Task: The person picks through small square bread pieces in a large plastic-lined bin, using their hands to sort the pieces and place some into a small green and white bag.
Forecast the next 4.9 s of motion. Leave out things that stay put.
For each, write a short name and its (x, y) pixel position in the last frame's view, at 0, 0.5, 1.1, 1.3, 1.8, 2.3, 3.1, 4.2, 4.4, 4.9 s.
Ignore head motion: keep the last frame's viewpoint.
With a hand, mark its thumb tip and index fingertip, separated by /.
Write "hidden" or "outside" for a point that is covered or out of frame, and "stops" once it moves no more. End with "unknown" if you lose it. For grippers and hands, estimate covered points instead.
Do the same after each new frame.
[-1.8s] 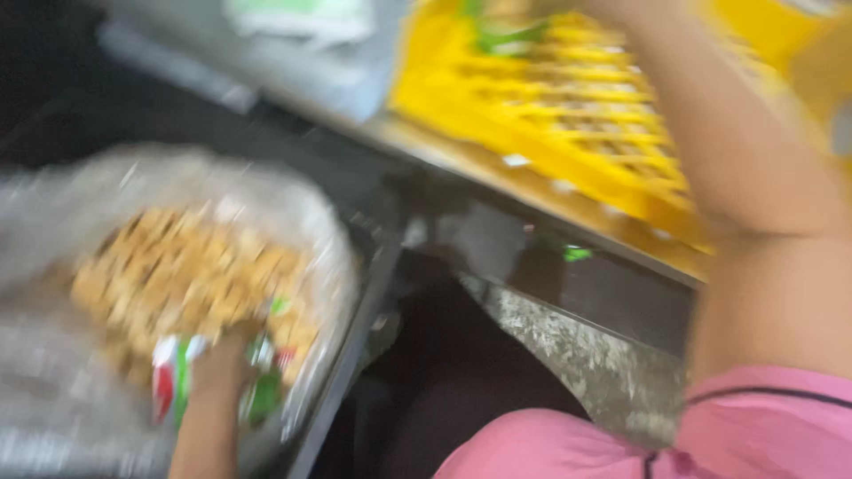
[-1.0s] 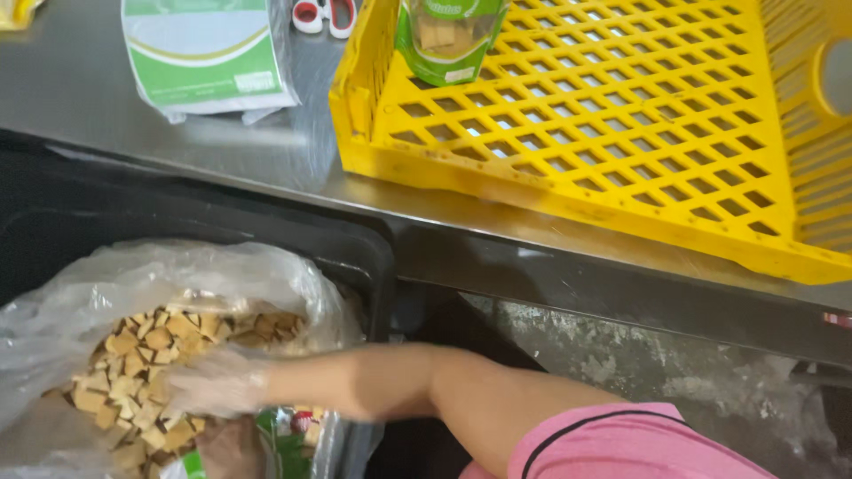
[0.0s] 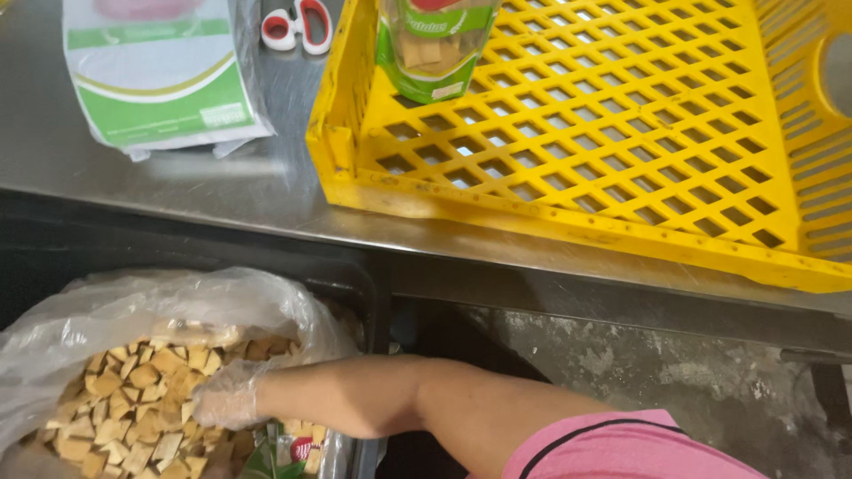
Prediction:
green and white pouch: hidden hidden (185, 400) (168, 409) (165, 413) (157, 414) (207, 396) (141, 425) stops
left hand: (234, 407)/(218, 374) (199, 405)/(198, 402) (155, 431)/(143, 431) (170, 425)/(155, 428) (160, 432)/(163, 416) (149, 436)/(141, 416) (246, 413)/(235, 399) (101, 456)/(105, 449) (112, 455)/(112, 446) unknown
right hand: (227, 415)/(223, 412) (217, 356)/(213, 347) (201, 360)/(199, 335) (182, 395)/(177, 371) (154, 414)/(160, 397) (176, 463)/(157, 459) (235, 401)/(218, 387) (253, 406)/(252, 348) (242, 420)/(240, 364) (236, 444)/(209, 398)

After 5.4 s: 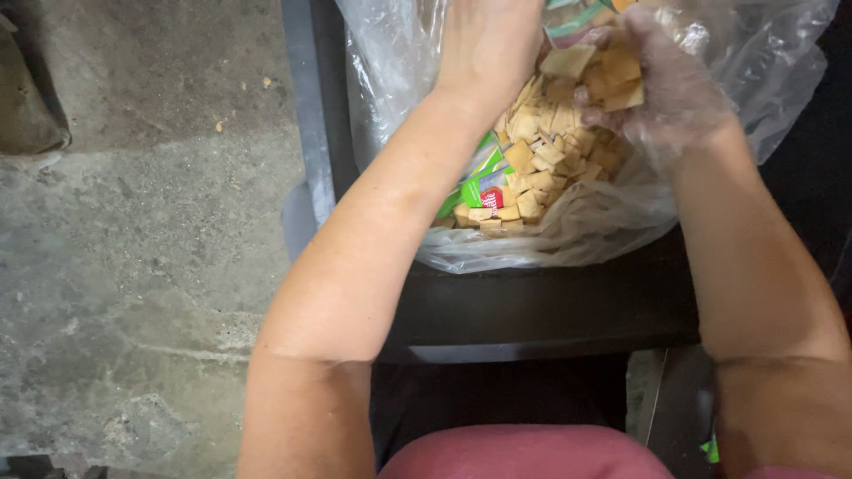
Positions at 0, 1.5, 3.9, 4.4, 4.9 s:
green and white pouch: (572, 19) (561, 2) (592, 19) (580, 5) (564, 5)
handful of square bread pieces: (602, 72) (655, 28) hidden hidden hidden
handful of square bread pieces: hidden hidden hidden (592, 62) (618, 52)
left hand: (524, 19)/(530, 3) outside outside/(551, 1) outside outside
right hand: (619, 22)/(596, 46) outside (518, 139)/(505, 75) (589, 74)/(586, 41) outside

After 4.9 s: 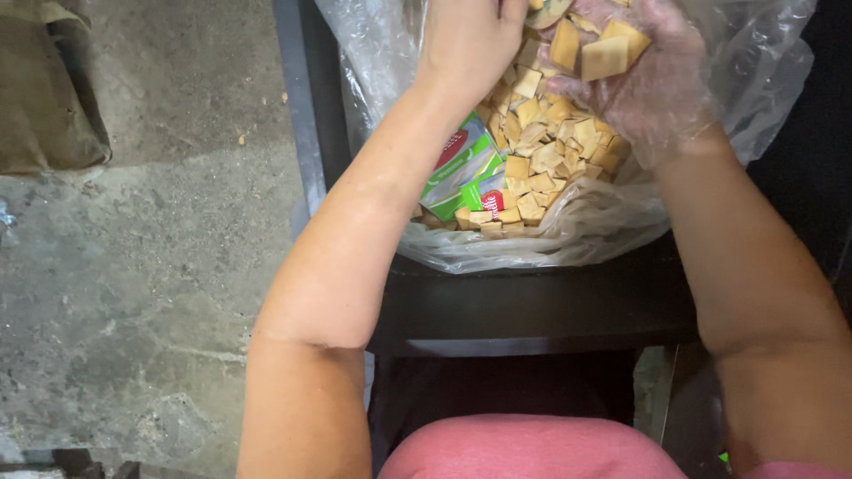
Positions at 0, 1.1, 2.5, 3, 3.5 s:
green and white pouch: (549, 11) (573, 50) hidden hidden (568, 5)
handful of square bread pieces: (596, 49) (612, 35) hidden hidden hidden
handful of square bread pieces: hidden hidden hidden (544, 106) (593, 53)
left hand: outside (553, 61)/outside unknown
right hand: outside (664, 48)/(634, 38) (518, 140)/(495, 83) (529, 125)/(521, 104) (607, 10)/(572, 40)

